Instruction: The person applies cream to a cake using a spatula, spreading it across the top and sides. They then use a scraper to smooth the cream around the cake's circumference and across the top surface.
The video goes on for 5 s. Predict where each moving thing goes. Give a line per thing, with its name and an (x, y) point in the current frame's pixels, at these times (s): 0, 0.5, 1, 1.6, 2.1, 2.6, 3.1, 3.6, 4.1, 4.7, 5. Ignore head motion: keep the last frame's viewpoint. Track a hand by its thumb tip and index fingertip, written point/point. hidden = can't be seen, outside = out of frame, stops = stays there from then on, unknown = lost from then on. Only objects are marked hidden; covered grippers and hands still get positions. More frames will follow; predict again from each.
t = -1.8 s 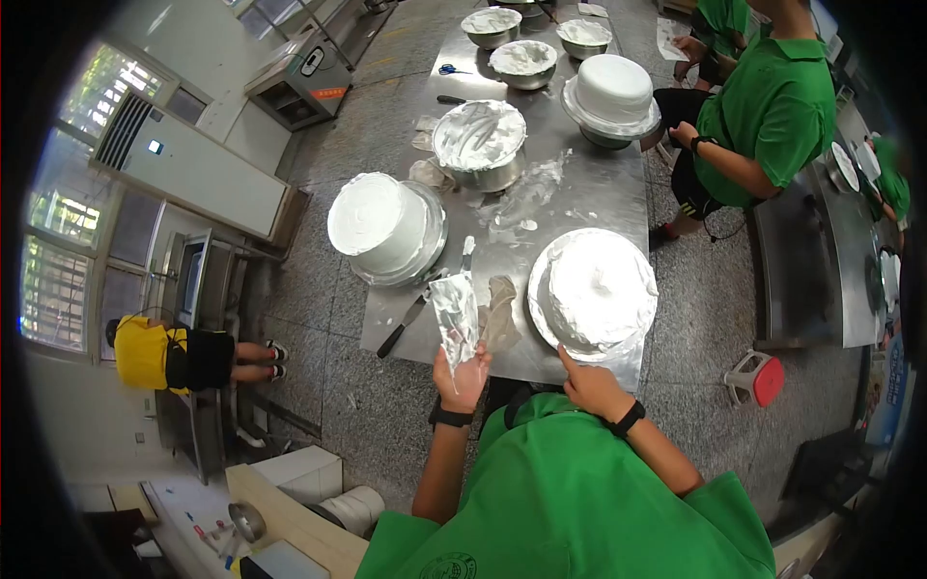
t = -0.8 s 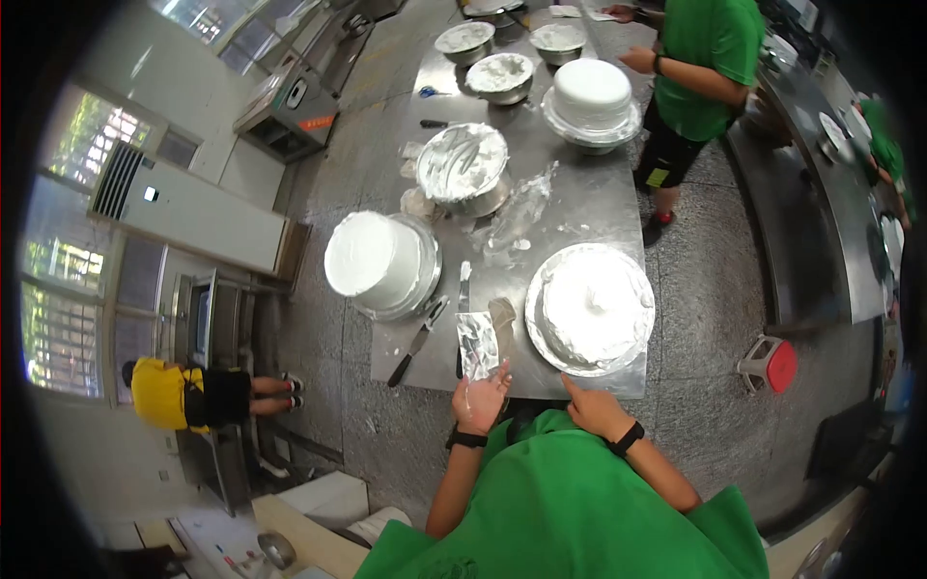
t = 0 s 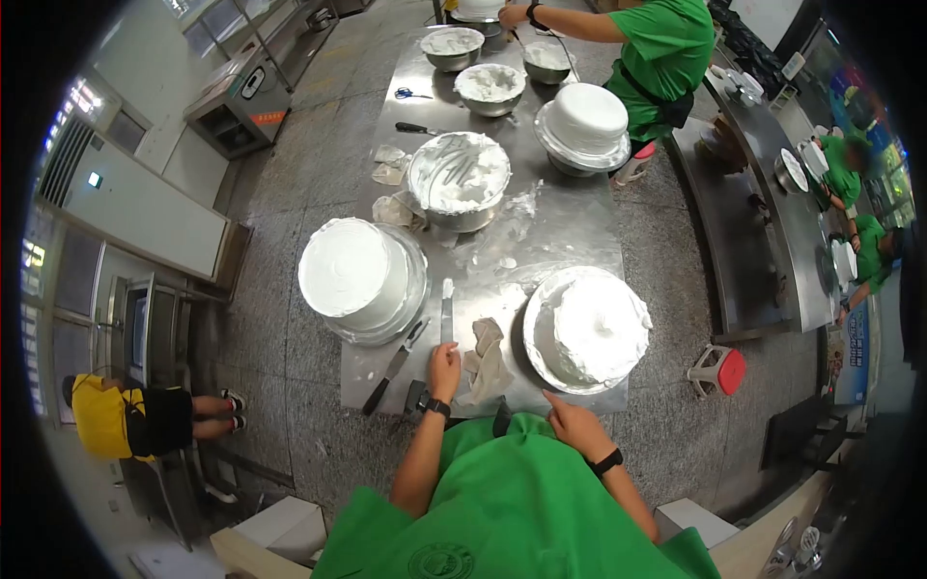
clear plastic scraper: (495, 303) (495, 303) (495, 303) (509, 298) (526, 280) (504, 296) (428, 347) (445, 344) stops
black-handled icing spatula: (446, 324) (446, 331) (470, 347) (660, 359) (682, 401) (671, 367) (659, 357) (680, 365) (683, 348) (659, 341) (655, 343)
left hand: (456, 350)/(455, 343) (455, 380)/(440, 375) (468, 377)/(458, 374) (507, 307)/(499, 293) (516, 296)/(506, 285) (476, 321)/(472, 324) (415, 371)/(409, 371) (448, 379)/(441, 371) (506, 350)/(501, 341) (515, 335)/(520, 343) (520, 335)/(524, 341)
right hand: (553, 418)/(549, 393) (541, 410)/(535, 390) (526, 405)/(522, 385) (624, 391)/(605, 392) (653, 427)/(638, 425) (654, 401)/(641, 396) (650, 391)/(638, 397) (675, 401)/(671, 400) (684, 384)/(678, 374) (662, 377)/(658, 369) (660, 378)/(655, 369)

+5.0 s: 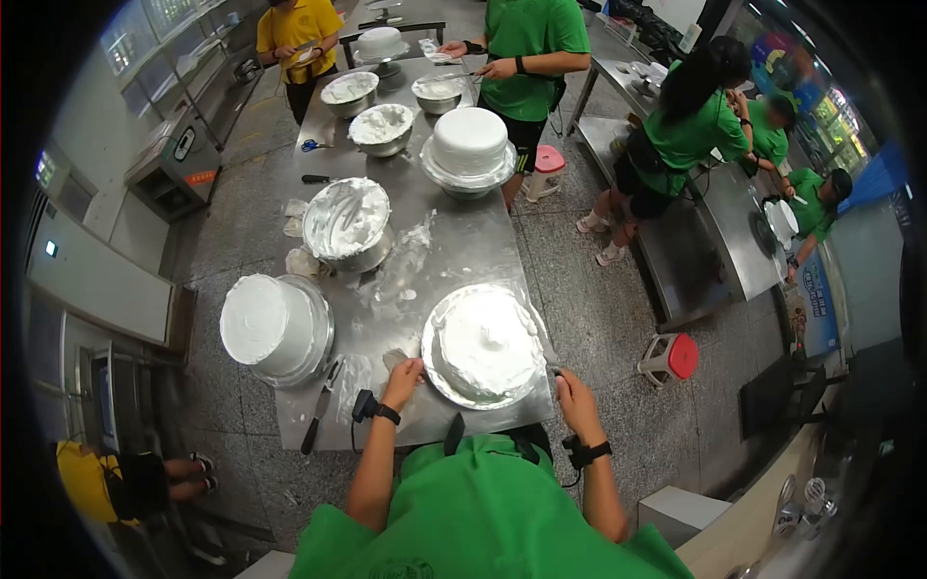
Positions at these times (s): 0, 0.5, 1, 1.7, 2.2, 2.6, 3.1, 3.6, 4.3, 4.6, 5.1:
black-handled icing spatula: (546, 347) (527, 346) (523, 351) (517, 360) (514, 360) (512, 360) (511, 366) (513, 351) (474, 359) (455, 359) (352, 272)
left hand: (421, 361)/(428, 366) (434, 387)/(440, 395) (420, 362)/(427, 360) (418, 371)/(428, 376) (431, 376)/(435, 381) (458, 403)/(459, 406) (437, 388)/(441, 391) (445, 406)/(455, 409) (474, 420)/(490, 408) (463, 419)/(474, 403) (370, 326)/(359, 309)
right hand: (561, 380)/(557, 373) (548, 386)/(548, 379) (545, 391)/(545, 385) (543, 399)/(543, 391) (540, 398)/(538, 391) (537, 398)/(536, 392) (530, 401)/(519, 406) (521, 398)/(504, 393) (480, 404)/(470, 394) (467, 408)/(457, 396) (480, 421)/(468, 413)

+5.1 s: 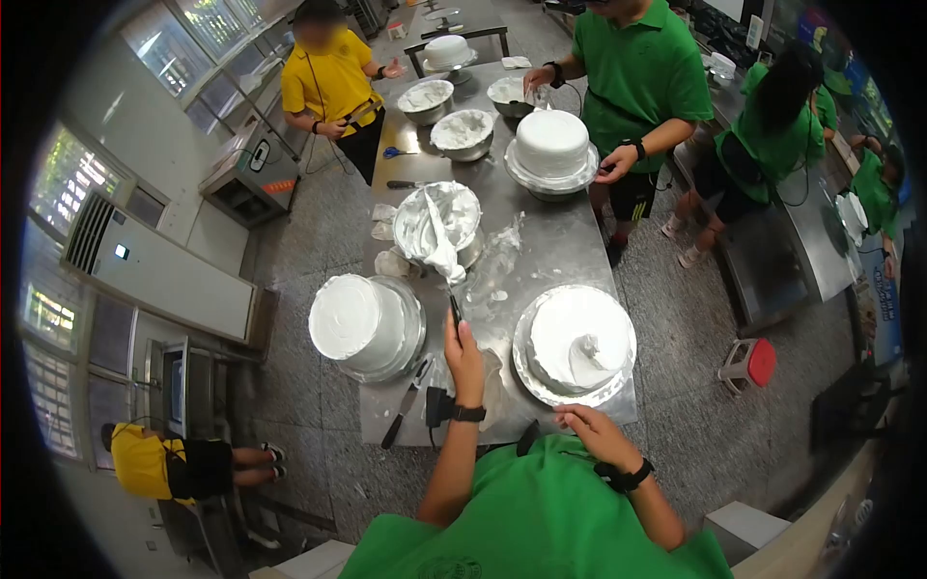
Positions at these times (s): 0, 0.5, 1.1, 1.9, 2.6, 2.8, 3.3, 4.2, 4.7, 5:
black-handled icing spatula: (448, 271) (442, 240) (441, 249) (449, 285) (514, 347) (565, 355) (643, 355) (606, 360) (600, 364) (593, 372)
left hand: (466, 323)/(454, 306) (452, 271)/(437, 265) (455, 278)/(444, 279) (462, 324)/(455, 328) (518, 416)/(516, 405) (560, 417)/(563, 397) (494, 357)/(499, 354) (526, 401)/(529, 395) (524, 404)/(532, 390) (559, 424)/(569, 413)
right hand: (568, 418)/(557, 410) (611, 422)/(600, 416) (610, 425)/(601, 418) (599, 426)/(590, 419) (560, 423)/(555, 399) (549, 404)/(549, 396) (641, 401)/(642, 401) (625, 404)/(630, 411) (619, 411)/(622, 417) (615, 417)/(617, 423)

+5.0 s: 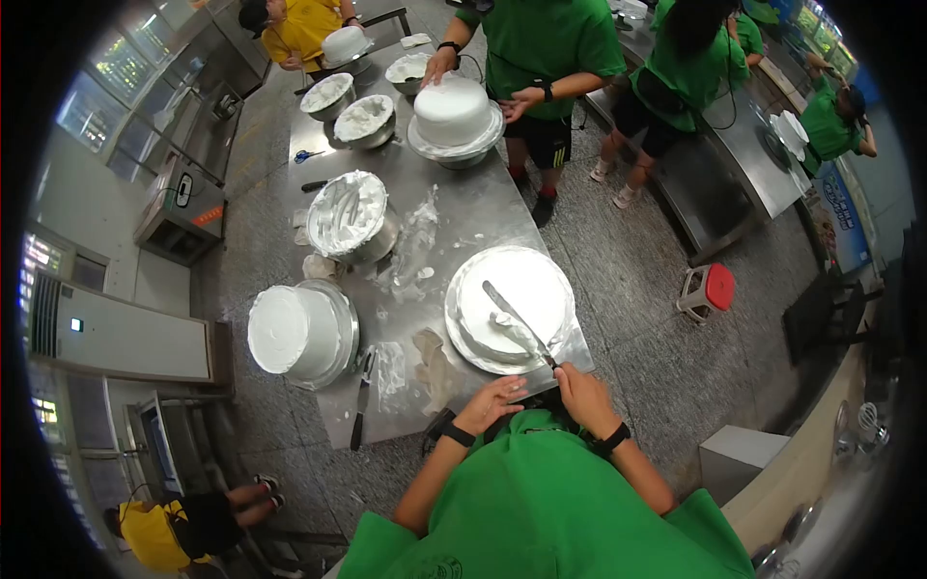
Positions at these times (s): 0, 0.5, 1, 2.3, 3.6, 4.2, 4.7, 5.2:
black-handled icing spatula: (527, 330) (525, 331) (523, 324) (341, 252) (555, 295) (609, 312) (606, 305) (604, 304)
left hand: (508, 389)/(518, 376) (520, 397)/(535, 388) (508, 382)/(532, 388) (351, 282)/(356, 286) (502, 383)/(511, 367) (466, 368)/(467, 359) (463, 367)/(467, 356) (443, 356)/(446, 343)
right hand: (561, 372)/(566, 377) (541, 361)/(528, 377) (524, 369)/(516, 371) (587, 387)/(575, 382) (556, 356)/(546, 357) (646, 341)/(647, 332) (636, 324)/(640, 317) (610, 291)/(610, 292)

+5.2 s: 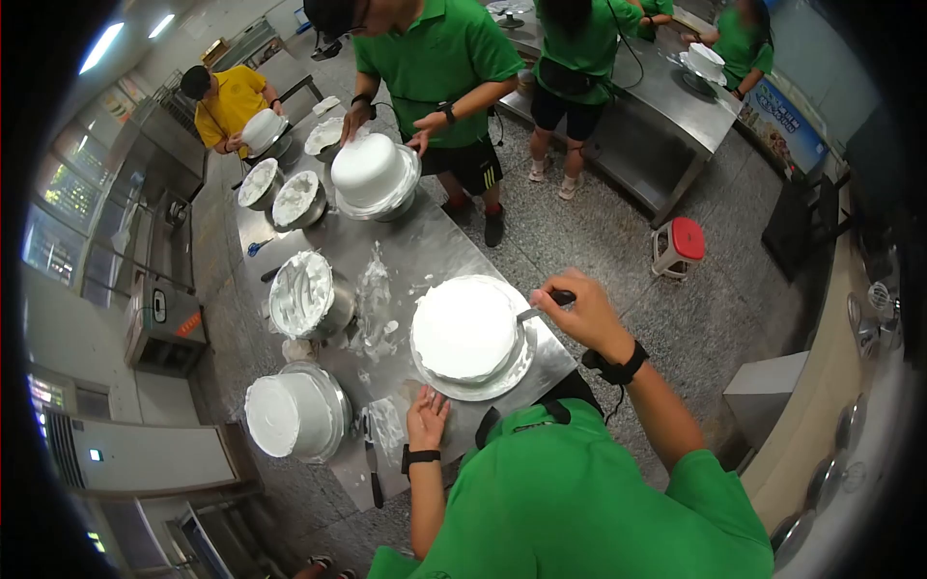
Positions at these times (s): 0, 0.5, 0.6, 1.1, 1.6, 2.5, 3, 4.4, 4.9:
left hand: (425, 399)/(426, 386) (437, 398)/(438, 385) (440, 400)/(440, 387) (451, 404)/(451, 392) (460, 406)/(460, 394) (467, 409)/(469, 401) (434, 389)/(441, 384) (444, 394)/(451, 390) (442, 394)/(448, 389)
right hand: (537, 297)/(540, 296) (497, 292)/(528, 307) (500, 292)/(530, 306) (488, 305)/(520, 317) (498, 302)/(529, 315) (506, 295)/(534, 313) (508, 296)/(535, 315) (512, 311)/(541, 328) (512, 316)/(536, 337)

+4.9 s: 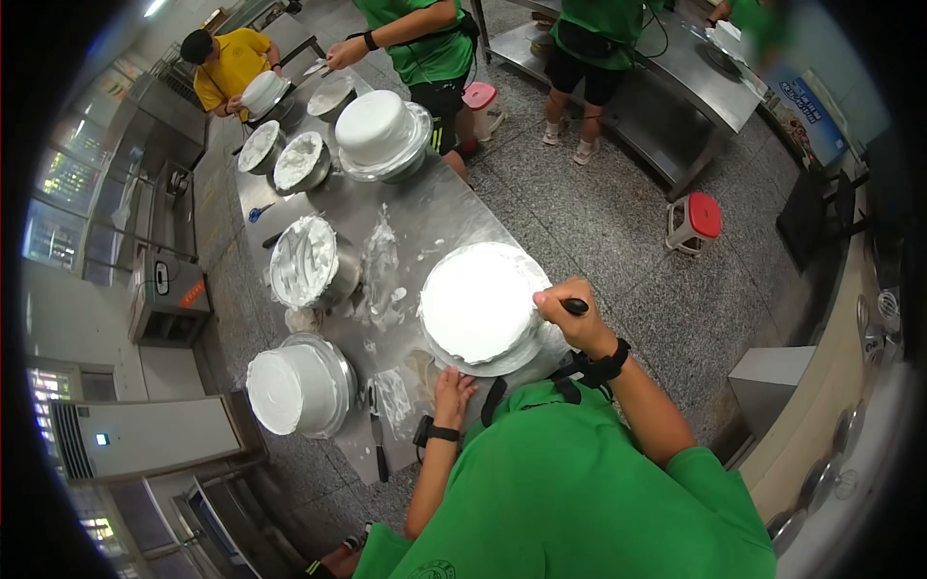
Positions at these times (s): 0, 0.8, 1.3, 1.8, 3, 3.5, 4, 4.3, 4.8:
black-handled icing spatula: (566, 308) (556, 308) (575, 295) (574, 298) (407, 294) (366, 320) (289, 305) (328, 306) (347, 330)
frosted cake on turntable: (482, 307) (481, 307) (482, 305) (482, 306) (458, 320) stops
left hand: (453, 368)/(458, 363) (442, 360)/(450, 357) (432, 352)/(439, 350) (430, 349)/(437, 346) (466, 339)/(456, 302) (429, 331)/(442, 312) (326, 318)/(339, 317) (341, 314)/(349, 315) (366, 346)/(379, 344)
right hand: (536, 297)/(561, 320) (566, 261)/(580, 294) (611, 231)/(624, 260) (622, 238)/(633, 264) (507, 305)/(480, 299) (469, 320)/(436, 329) (477, 346)/(443, 354) (528, 342)/(510, 349) (535, 341)/(521, 351)

